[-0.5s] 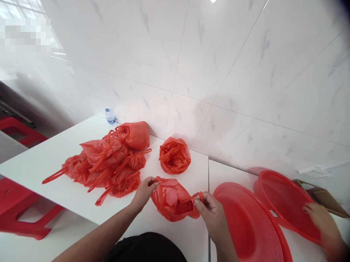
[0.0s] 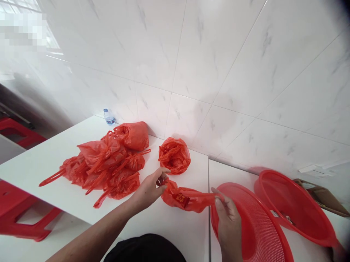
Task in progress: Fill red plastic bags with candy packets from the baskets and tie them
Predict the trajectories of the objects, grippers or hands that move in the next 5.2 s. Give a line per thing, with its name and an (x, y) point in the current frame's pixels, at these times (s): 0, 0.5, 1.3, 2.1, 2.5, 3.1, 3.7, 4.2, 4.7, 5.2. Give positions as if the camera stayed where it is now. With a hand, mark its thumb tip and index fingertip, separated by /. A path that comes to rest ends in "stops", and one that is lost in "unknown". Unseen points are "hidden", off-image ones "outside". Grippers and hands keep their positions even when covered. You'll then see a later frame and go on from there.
red plastic bag: (185, 199) (187, 190) (181, 192) (180, 195) (180, 196) (178, 193) (167, 199) (122, 164) (123, 170) (119, 171)
tied red plastic bag: (122, 186) (122, 186) (122, 186) (122, 186) (122, 186) (122, 186) (122, 186) (122, 186) (122, 186) (116, 190)
left hand: (164, 186)/(171, 175) (168, 169)/(176, 169) (177, 171)/(187, 171) (178, 180)/(181, 180) (180, 185)/(182, 185) (162, 191)/(162, 192) (163, 206)/(168, 194) (116, 168)/(119, 155) (115, 177)/(120, 167) (126, 192)/(135, 184)
right hand: (217, 198)/(215, 194) (213, 182)/(211, 180) (190, 174)/(186, 173) (188, 179)/(183, 185) (186, 183)/(184, 179) (200, 187)/(197, 185) (177, 199)/(172, 200) (181, 202)/(179, 205) (184, 207)/(183, 210) (181, 212)/(181, 215)

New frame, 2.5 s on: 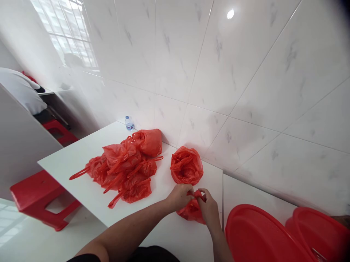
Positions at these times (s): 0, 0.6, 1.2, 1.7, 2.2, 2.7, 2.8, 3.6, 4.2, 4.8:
red plastic bag: (192, 210) (189, 206) (178, 210) (139, 168) (138, 174) (134, 175) stops
red plastic bag: hidden hidden hidden hidden hidden hidden hidden (192, 160) (201, 203) (196, 210)
left hand: (191, 197)/(194, 198) (172, 201)/(172, 202) (172, 218)/(178, 205) (132, 171)/(136, 159) (130, 179)/(134, 170) (138, 196)/(146, 189) (142, 194)/(148, 188) (184, 174)/(187, 164) (181, 223)/(191, 214) (179, 203)/(181, 205)
right hand: (198, 196)/(196, 191) (213, 203)/(210, 201) (187, 212)/(182, 213) (192, 217)/(189, 220) (194, 223)/(192, 227) (190, 229)/(190, 231) (190, 229)/(191, 232) (191, 225)/(192, 232) (199, 204)/(194, 201) (198, 210)/(196, 220)

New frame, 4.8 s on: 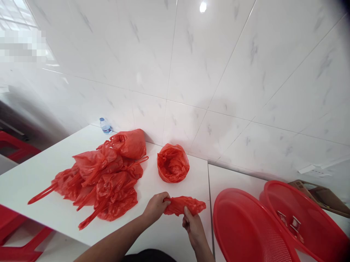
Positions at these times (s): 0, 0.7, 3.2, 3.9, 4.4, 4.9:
red plastic bag: (185, 205) (186, 198) (182, 220) (188, 231) stops
red plastic basket: (252, 229) (252, 229) (252, 229) (249, 218) (244, 194) (244, 194)
red plastic basket: (305, 221) (305, 221) (305, 221) (305, 221) (305, 221) (326, 232)
handful of red candy packets: (298, 236) (298, 236) (298, 236) (298, 236) (298, 236) (270, 227)
left hand: (167, 203)/(170, 204) (164, 201)/(161, 194) (177, 190)/(176, 190) (182, 198)/(181, 197) (182, 204)/(180, 202) (177, 206)/(176, 205)
right hand: (186, 205)/(186, 215) (206, 203)/(203, 201) (216, 227)/(211, 221) (252, 254)/(253, 256) (290, 235)/(291, 236) (333, 252)/(341, 253)

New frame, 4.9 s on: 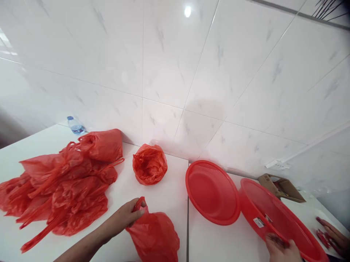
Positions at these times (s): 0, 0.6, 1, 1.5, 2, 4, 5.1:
red plastic bag: (155, 236) (152, 241) (151, 242) (151, 243) (154, 232) (166, 206) (167, 204)
red plastic basket: (280, 220) (199, 199) (167, 208) (225, 208) hidden (226, 233) (226, 233)
handful of red candy packets: (236, 219) (199, 214) (170, 227) (224, 229) hidden (210, 232) (159, 208)
handful of red candy packets: hidden (204, 193) (172, 205) (227, 212) hidden (231, 237) (231, 237)
brown and white candy packet: hidden (196, 172) (167, 186) (223, 197) hidden (230, 222) (230, 222)
right hand: (285, 238)/(291, 237) (230, 229)/(224, 221) (197, 235)/(192, 232) (236, 240)/(238, 239) unknown

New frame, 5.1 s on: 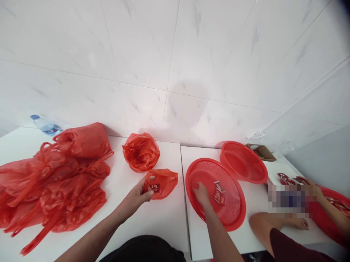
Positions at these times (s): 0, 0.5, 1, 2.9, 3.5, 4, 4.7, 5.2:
red plastic bag: (161, 183) (161, 184) (162, 184) (158, 186) (155, 185) (153, 186) (149, 190) (151, 187)
handful of red candy packets: (154, 188) (156, 187) (156, 186) (153, 191) (150, 191) (147, 193) (143, 196) hidden
handful of red candy packets: (219, 197) (214, 194) (209, 192) (151, 179) (148, 179) (142, 183) (136, 185) hidden
brown and white candy packet: (219, 186) (219, 186) (219, 186) (208, 193) (161, 193) (148, 187) (144, 187) hidden
left hand: (154, 190)/(155, 178) (152, 190)/(153, 177) (155, 189)/(155, 178) (149, 188)/(149, 177) (147, 189)/(148, 177) (143, 191)/(145, 179) (134, 194)/(139, 182) (132, 181)/(138, 175)

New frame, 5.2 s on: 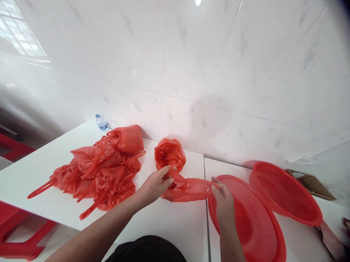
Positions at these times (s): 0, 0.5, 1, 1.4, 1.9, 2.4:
red plastic bag: (185, 189) (182, 224) (177, 206) (176, 205) (178, 209) (179, 210)
left hand: (172, 179)/(176, 176) (178, 200)/(182, 205) (176, 202)/(181, 195) (178, 203)/(181, 201) (172, 191)/(172, 192) (174, 195)/(173, 197)
right hand: (213, 185)/(213, 187) (183, 203)/(180, 199) (182, 186)/(182, 198) (181, 186)/(178, 195) (179, 199)/(178, 203) (185, 195)/(180, 193)

